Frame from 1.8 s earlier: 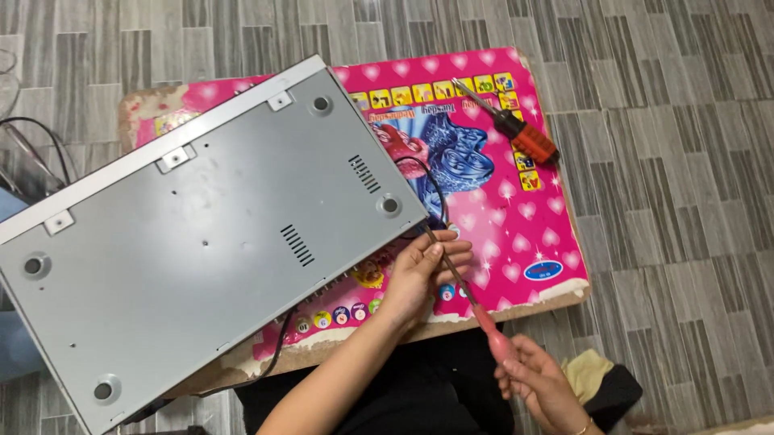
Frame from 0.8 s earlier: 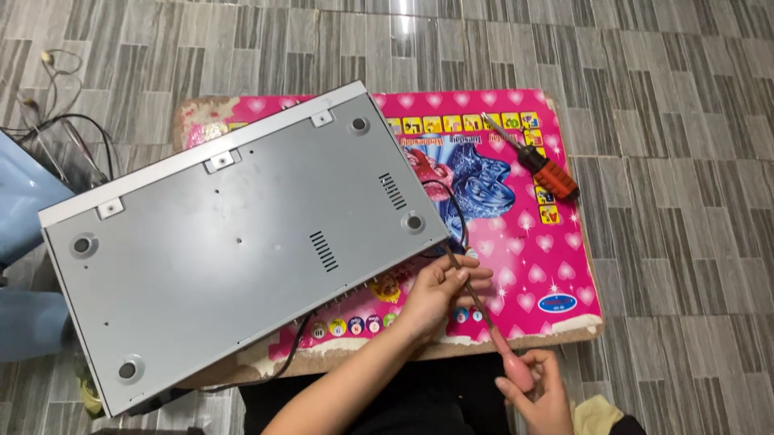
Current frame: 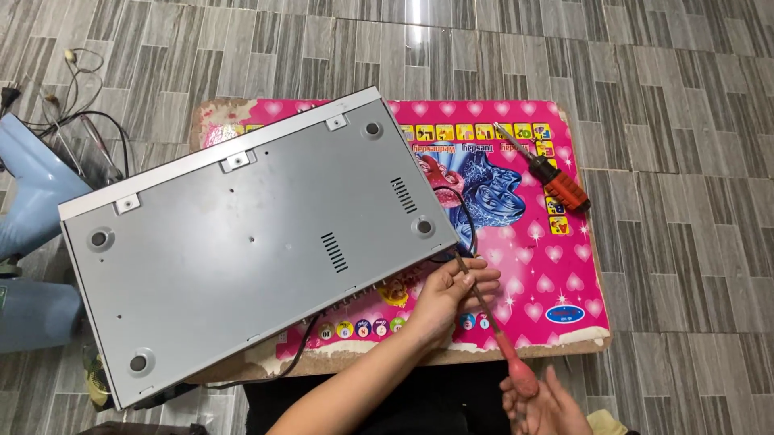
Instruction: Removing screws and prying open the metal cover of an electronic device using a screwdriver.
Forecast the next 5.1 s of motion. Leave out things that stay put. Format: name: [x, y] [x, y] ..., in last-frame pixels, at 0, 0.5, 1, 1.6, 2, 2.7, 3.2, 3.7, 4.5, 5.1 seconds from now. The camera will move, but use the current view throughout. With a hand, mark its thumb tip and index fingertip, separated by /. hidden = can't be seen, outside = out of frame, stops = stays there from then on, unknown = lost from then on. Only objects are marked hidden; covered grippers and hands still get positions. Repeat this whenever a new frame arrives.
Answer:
long pink-handled screwdriver: [495, 326] [496, 328] [498, 331] [496, 328] [504, 331] [493, 327] [504, 319] [527, 299] [584, 248] [533, 260]
left hand: [470, 274]/[483, 265] [468, 272]/[482, 263] [467, 271]/[480, 262] [465, 270]/[479, 261] [463, 260]/[475, 252] [454, 260]/[469, 250] [451, 247]/[466, 246] [454, 256]/[469, 258] [456, 247]/[466, 246] [448, 256]/[464, 246]
right hand: [551, 366]/[506, 383] [519, 397]/[529, 376] [547, 373]/[512, 385] [548, 372]/[506, 383] [520, 388]/[536, 364] [497, 375]/[524, 357] [521, 363]/[539, 354] outside [508, 292]/[497, 294] [509, 291]/[500, 297]

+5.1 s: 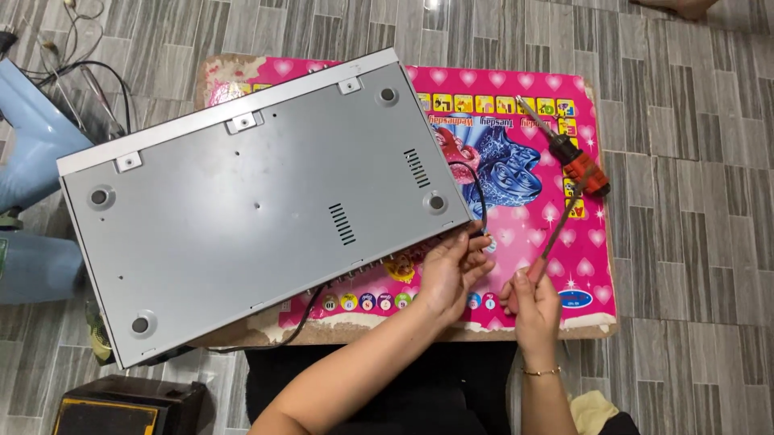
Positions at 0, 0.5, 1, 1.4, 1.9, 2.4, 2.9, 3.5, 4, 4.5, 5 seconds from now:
long pink-handled screwdriver: [549, 245] [526, 238] [522, 237] [521, 237] [520, 238] [539, 244] [488, 250] [486, 252] [472, 250] [514, 164] [488, 155]
left hand: [462, 235]/[479, 226] [469, 227]/[476, 228] [463, 228]/[477, 224] [459, 227]/[477, 228] [458, 228]/[476, 231] [481, 259]/[489, 275] [470, 270]/[472, 282] [468, 274]/[460, 289] [468, 264]/[461, 289] [468, 268]/[466, 277] [462, 277]/[463, 276]
right hand: [522, 275]/[511, 280] [504, 274]/[497, 277] [500, 274]/[497, 272] [500, 274]/[497, 271] [499, 275]/[497, 271] [509, 279]/[512, 270] [472, 285]/[477, 263] [473, 284]/[475, 273] [461, 277]/[469, 271] [509, 196]/[519, 200] [496, 182]/[502, 181]

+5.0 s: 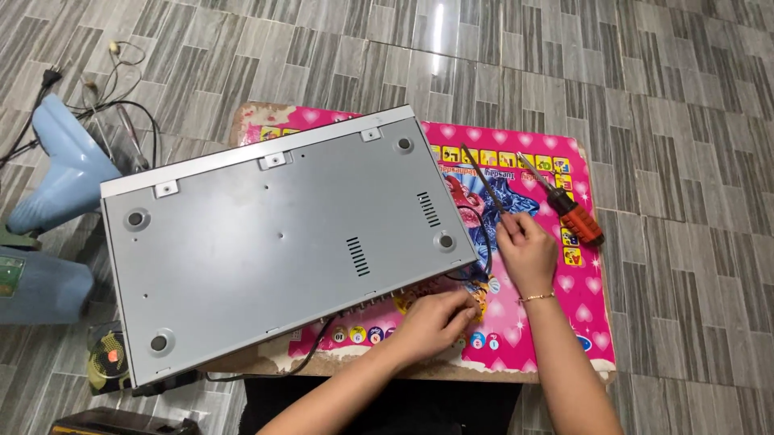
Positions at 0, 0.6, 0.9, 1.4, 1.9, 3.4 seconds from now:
long pink-handled screwdriver: [495, 202] [493, 201] [492, 201] [496, 200] [516, 196] [574, 147]
right hand: [502, 227]/[507, 227] [498, 227]/[505, 225] [500, 228]/[505, 226] [502, 226]/[508, 224] [512, 221]/[516, 219] [575, 185]/[584, 177]

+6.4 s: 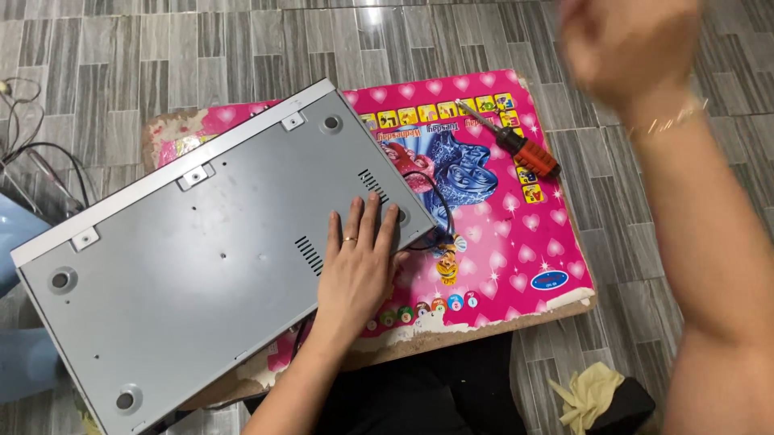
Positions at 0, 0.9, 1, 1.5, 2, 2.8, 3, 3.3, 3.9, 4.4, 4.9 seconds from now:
silver metal electronic device: [223, 255] [221, 275] [220, 275] [202, 318] [219, 303] [234, 304] [240, 307] [249, 271] [273, 241] [273, 243] [293, 230]
long pink-handled screwdriver: hidden [463, 237] [476, 233] [427, 199] [406, 148] [372, 348] [382, 350] [404, 256] [395, 175] [472, 185] [534, 287]
left hand: [406, 252]/[388, 203] [90, 424]/[75, 394] [78, 413]/[90, 379] outside outside outside outside outside/[181, 414] [347, 408]/[277, 389] [405, 379]/[377, 323] [472, 347]/[461, 295]

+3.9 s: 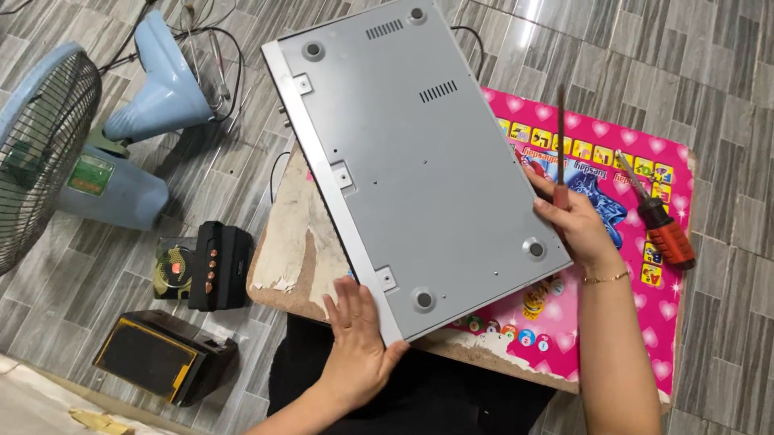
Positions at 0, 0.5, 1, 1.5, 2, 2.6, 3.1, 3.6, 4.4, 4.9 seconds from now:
silver metal electronic device: [417, 166] [435, 165] [478, 165] [502, 156] [490, 146] [480, 176] [477, 173] [472, 177] [475, 171] [475, 171]
long pink-handled screwdriver: [561, 169] [637, 220] [620, 349] [580, 271] [601, 222] [552, 380] [542, 375] [538, 377] [556, 360] [555, 352]
left hand: [407, 340]/[364, 287] [475, 349]/[482, 287] [552, 361]/[571, 310] [483, 325]/[496, 286] [510, 268]/[527, 243] [494, 265]/[515, 241] [472, 294]/[484, 262] [492, 299]/[479, 270] [509, 299]/[514, 271] [506, 302]/[517, 273]
right hand: [537, 206]/[525, 176] [614, 229]/[620, 209] [632, 397]/[631, 385] [576, 334]/[567, 317] [600, 262]/[585, 258] [574, 412]/[567, 393] [564, 402]/[556, 388] [564, 407]/[558, 391] [575, 389]/[571, 373] [573, 376]/[580, 367]

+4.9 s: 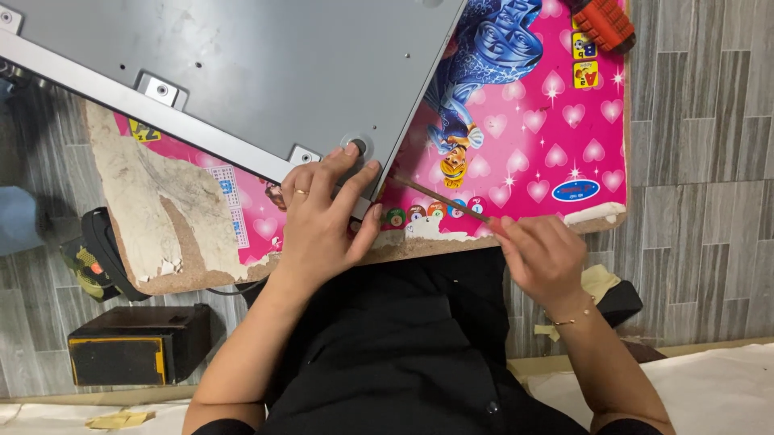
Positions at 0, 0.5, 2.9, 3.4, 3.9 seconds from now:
silver metal electronic device: [248, 51] [248, 51] hidden hidden [220, 26]
long pink-handled screwdriver: [474, 215] [477, 218] [458, 206] [461, 208] [462, 214]
left hand: [383, 202]/[380, 164] [420, 270]/[418, 266] unknown
right hand: [498, 231]/[501, 222] [504, 239]/[499, 234] [481, 218]/[488, 209] [478, 220]/[486, 208] [485, 219]/[493, 219]

